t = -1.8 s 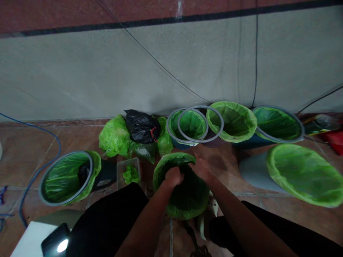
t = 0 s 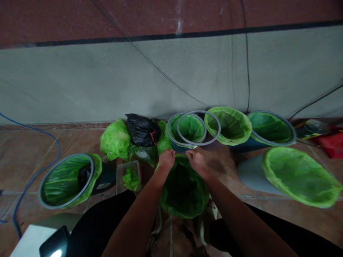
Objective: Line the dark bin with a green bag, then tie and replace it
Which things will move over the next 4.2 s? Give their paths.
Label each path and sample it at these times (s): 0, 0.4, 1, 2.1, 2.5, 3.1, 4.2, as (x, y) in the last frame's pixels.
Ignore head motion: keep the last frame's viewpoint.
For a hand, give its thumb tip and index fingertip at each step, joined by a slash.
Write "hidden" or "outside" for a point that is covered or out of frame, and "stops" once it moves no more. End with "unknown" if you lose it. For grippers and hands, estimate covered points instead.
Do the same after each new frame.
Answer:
left hand: (174, 152)/(173, 154) (175, 160)/(174, 159) (179, 163)/(173, 150) (165, 160)/(159, 153) (172, 148)/(172, 149) (172, 161)/(172, 156) (158, 173)/(157, 169)

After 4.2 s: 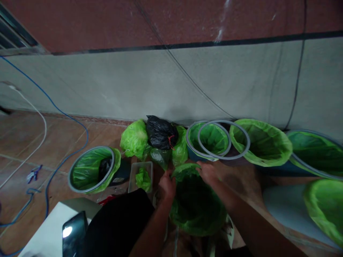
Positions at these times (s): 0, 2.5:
left hand: (173, 179)/(172, 174) (188, 167)/(188, 164)
right hand: (197, 169)/(195, 166) (206, 171)/(204, 167)

